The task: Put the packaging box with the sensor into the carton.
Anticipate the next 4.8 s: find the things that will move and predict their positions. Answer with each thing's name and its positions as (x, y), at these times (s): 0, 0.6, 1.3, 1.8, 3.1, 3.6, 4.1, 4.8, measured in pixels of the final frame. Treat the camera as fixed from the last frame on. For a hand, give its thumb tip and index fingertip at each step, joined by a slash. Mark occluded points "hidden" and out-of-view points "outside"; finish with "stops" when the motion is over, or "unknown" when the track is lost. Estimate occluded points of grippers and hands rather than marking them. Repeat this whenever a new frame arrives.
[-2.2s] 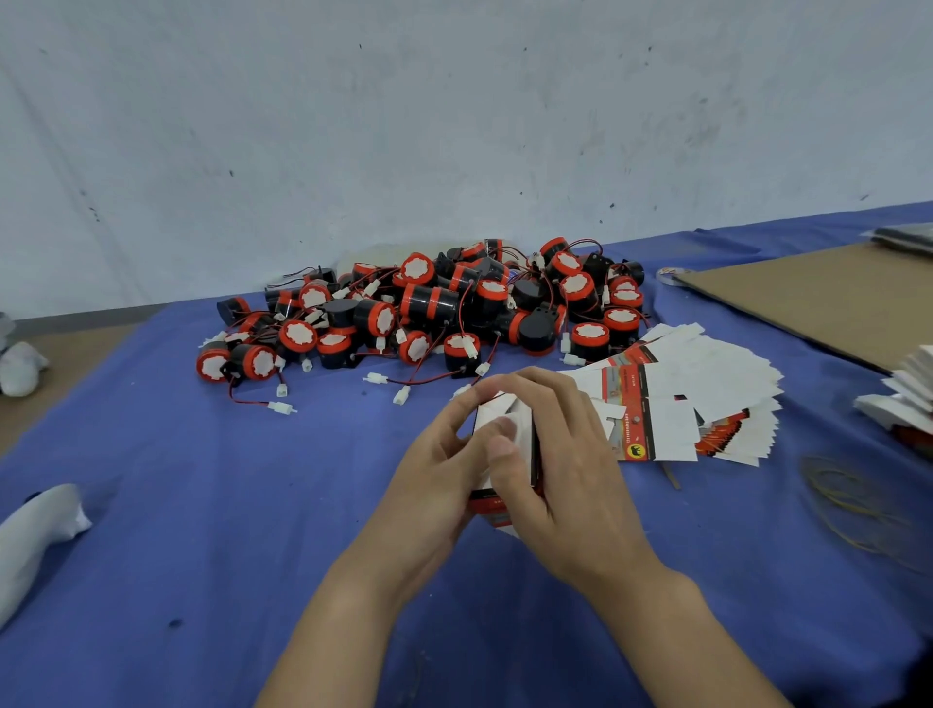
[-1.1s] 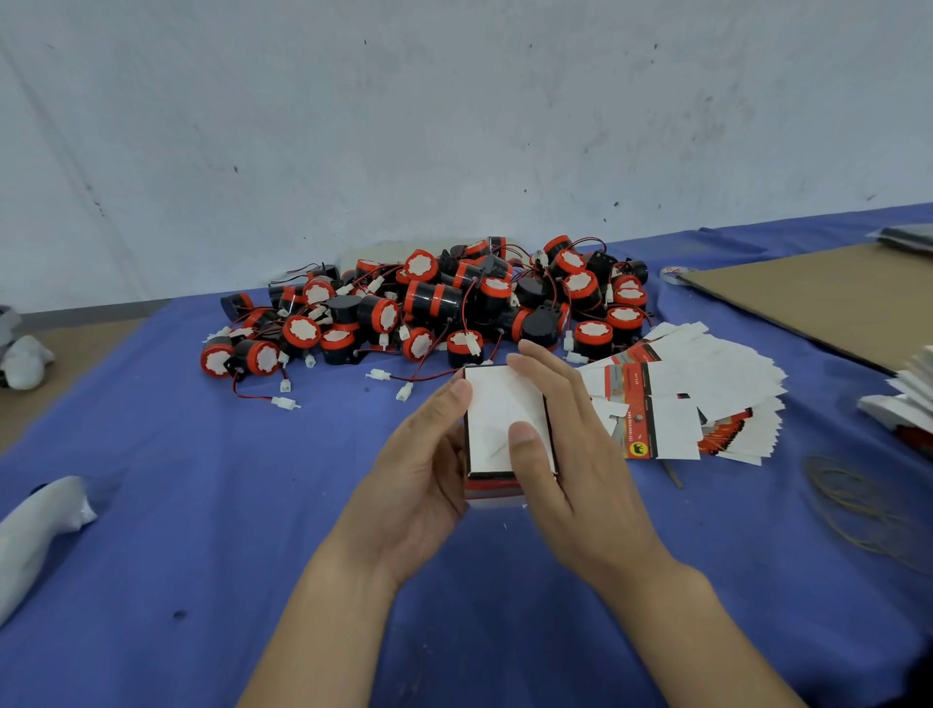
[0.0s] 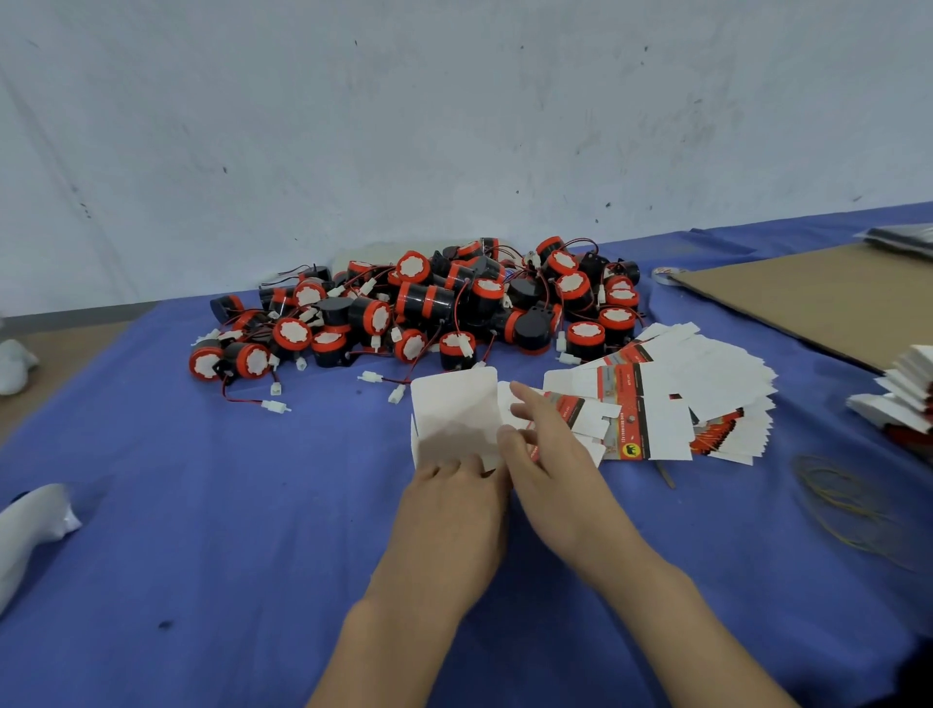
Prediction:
red and white packaging box: (464, 442) (435, 444) (412, 437) stops
red and black wired sensor: (248, 361) (248, 361) (248, 361) (248, 361) (424, 464) (405, 482) (497, 426) (541, 357)
left hand: (492, 485)/(509, 458) (493, 486)/(513, 455) (272, 459)/(284, 427) (286, 404)/(273, 378) (304, 217)/(321, 211) (278, 230)/(300, 229) (345, 309)/(356, 303) (498, 368)/(521, 381)
right hand: (505, 425)/(509, 377) (491, 434)/(485, 397) (512, 412)/(505, 385) (522, 396)/(516, 365) (436, 383)/(397, 364) (360, 474)/(360, 386) (530, 359)/(472, 376) (575, 331)/(580, 320)

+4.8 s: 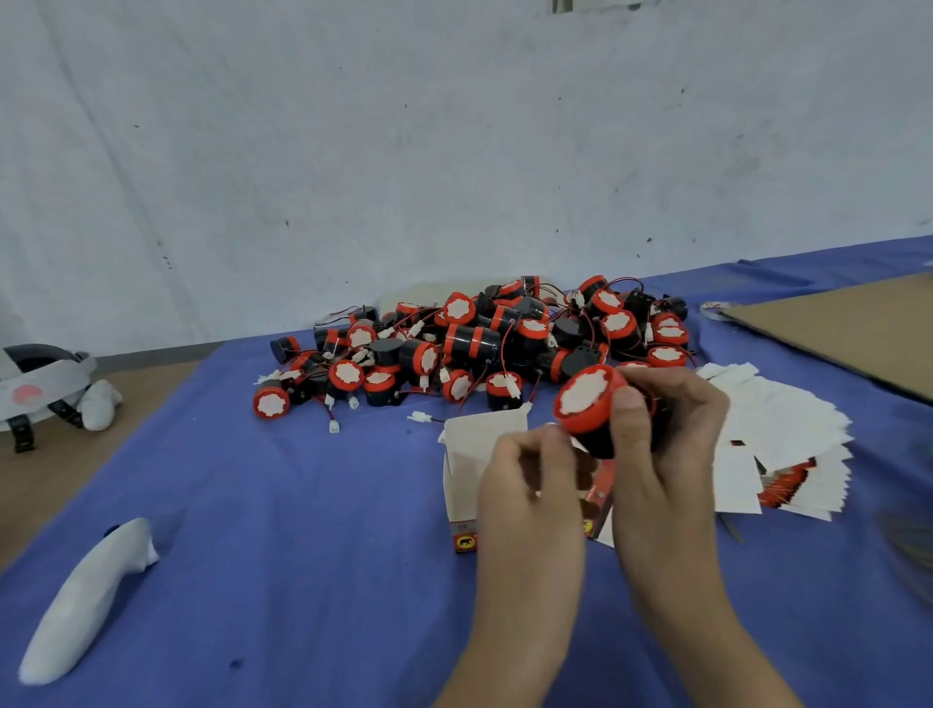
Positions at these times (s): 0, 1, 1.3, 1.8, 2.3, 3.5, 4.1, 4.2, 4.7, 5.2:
red and white packaging box: (475, 486) (475, 486) (501, 507) (506, 506) (501, 501) (511, 492) stops
red and black wired sensor: (601, 409) (464, 431) (482, 444) (492, 477) (493, 498) (507, 497) stops
left hand: (558, 419)/(581, 433) (431, 404)/(428, 410) (459, 417)/(449, 419) (473, 450)/(466, 460) (462, 466)/(461, 477) (453, 499)/(479, 463) (441, 523)/(462, 487) (434, 532)/(464, 487) (461, 492)/(486, 433) (472, 507)/(482, 472)
right hand: (637, 386)/(641, 374) (515, 511)/(547, 410) (493, 530)/(524, 427) (474, 533)/(509, 483) (477, 532)/(508, 468) (508, 513)/(528, 445) (502, 522)/(521, 459) (501, 522)/(522, 457) (502, 525)/(519, 461) (510, 516)/(518, 452)

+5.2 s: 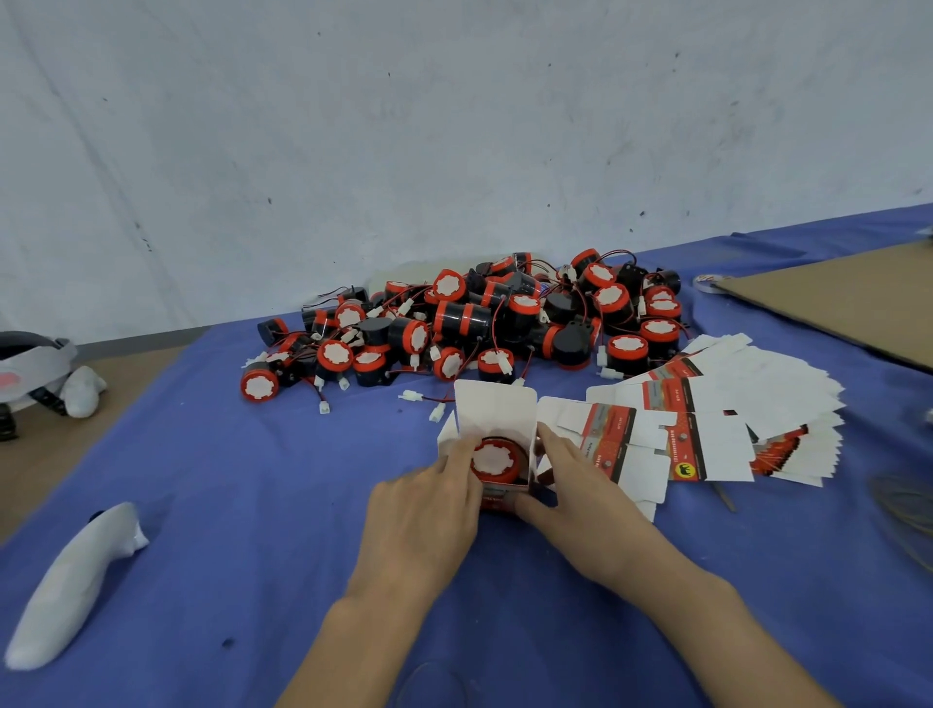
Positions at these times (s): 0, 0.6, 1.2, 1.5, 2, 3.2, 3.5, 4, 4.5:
red and white packaging box: (496, 461) (494, 468) (488, 433) (498, 465) (483, 479) (486, 504) (485, 505) stops
left hand: (463, 483)/(473, 448) (464, 469)/(472, 454) (501, 454)/(489, 466) (472, 436)/(482, 424) (436, 444)/(441, 435) (459, 474)/(481, 473) (471, 522)/(474, 462) (474, 520)/(487, 471) (464, 489)/(475, 471)
right hand: (501, 491)/(509, 427) (509, 494)/(503, 425) (508, 499)/(497, 455) (504, 498)/(494, 441) (493, 488)/(500, 421) (484, 545)/(481, 464) (507, 529)/(486, 464) (510, 512)/(482, 472) (514, 488)/(491, 460)

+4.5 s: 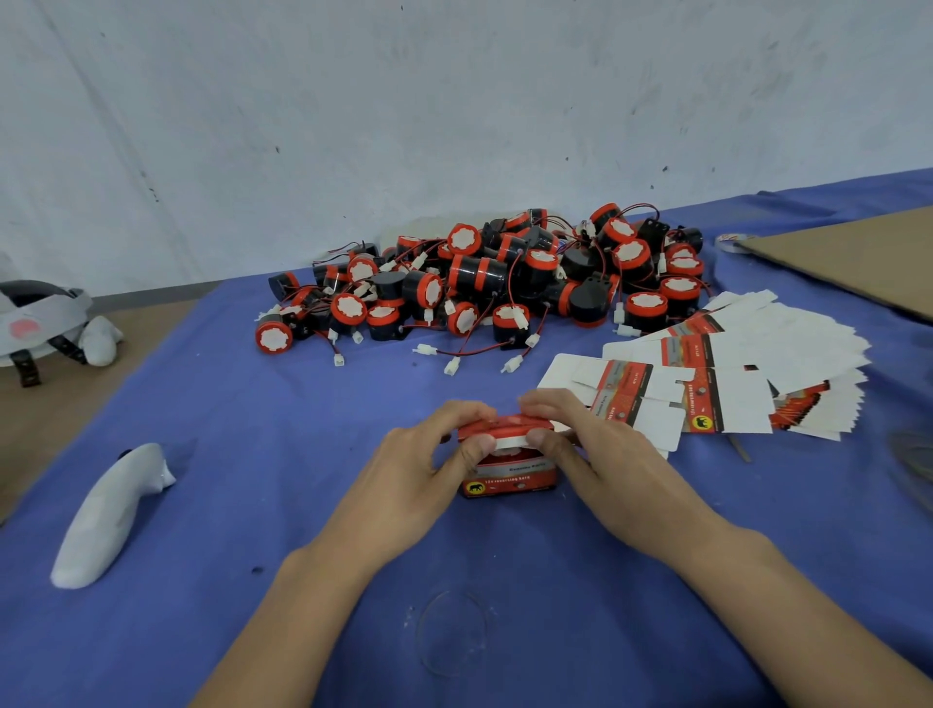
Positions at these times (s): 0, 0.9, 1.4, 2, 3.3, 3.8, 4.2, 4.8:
red and white packaging box: (507, 455) (507, 455) (505, 456) (506, 455) (562, 390) (564, 387) (562, 399) (582, 386)
left hand: (485, 433)/(495, 417) (485, 453)/(488, 431) (488, 470)/(486, 453) (498, 480)/(485, 460) (523, 330)/(549, 345) (560, 358)/(553, 335) (553, 355)/(559, 356) (554, 344)/(558, 325)
right hand: (535, 433)/(511, 407) (534, 465)/(519, 438) (533, 468)/(524, 446) (529, 463)/(533, 464) (579, 336)/(548, 353) (584, 352)/(586, 314) (572, 354)/(557, 356) (619, 335)/(586, 349)

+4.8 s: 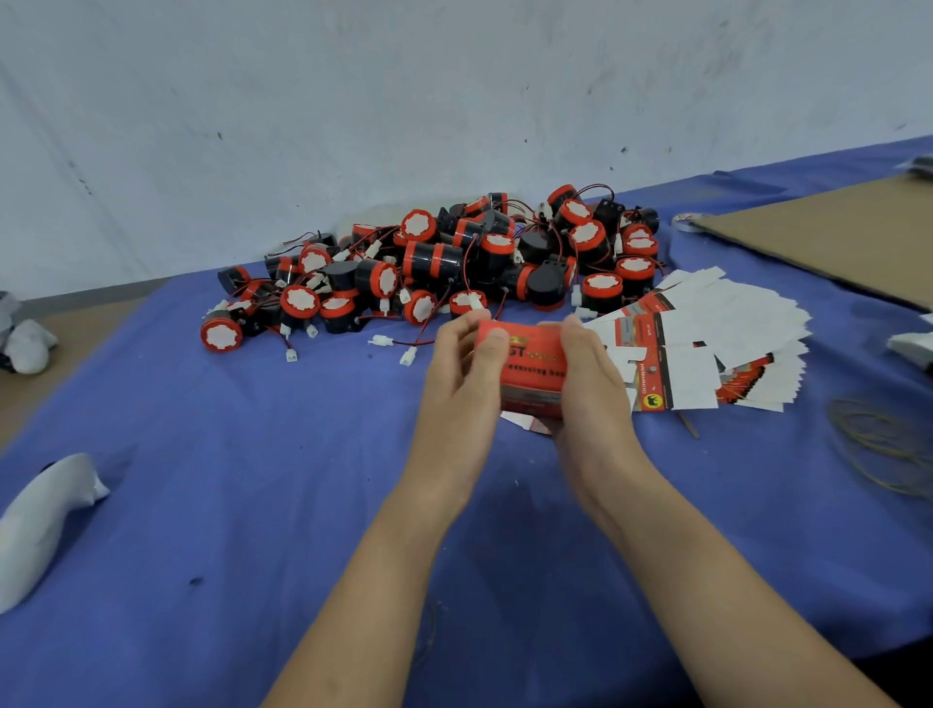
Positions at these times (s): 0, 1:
right hand: (564, 317)/(531, 333) outside

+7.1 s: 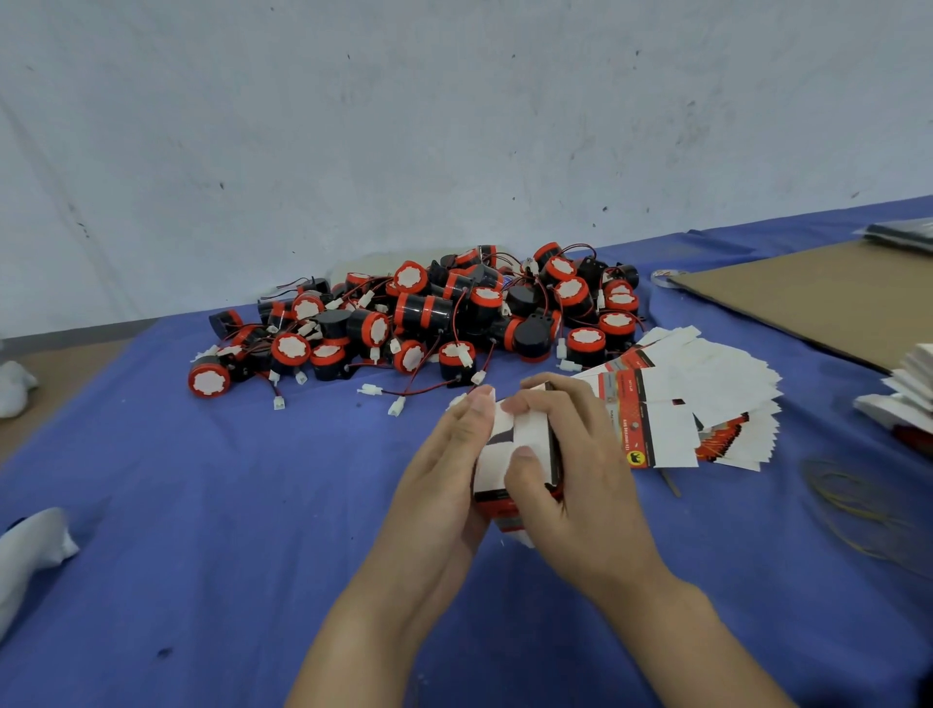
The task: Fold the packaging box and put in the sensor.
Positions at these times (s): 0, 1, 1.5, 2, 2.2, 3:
red and white packaging box: (516, 464) (508, 453) (508, 444) (464, 442) (479, 442) (502, 449)
left hand: (497, 402)/(526, 392) (493, 420)/(523, 403) (466, 397)/(521, 398) (479, 523)/(543, 458) (512, 521)/(542, 472) (384, 370)/(384, 350)

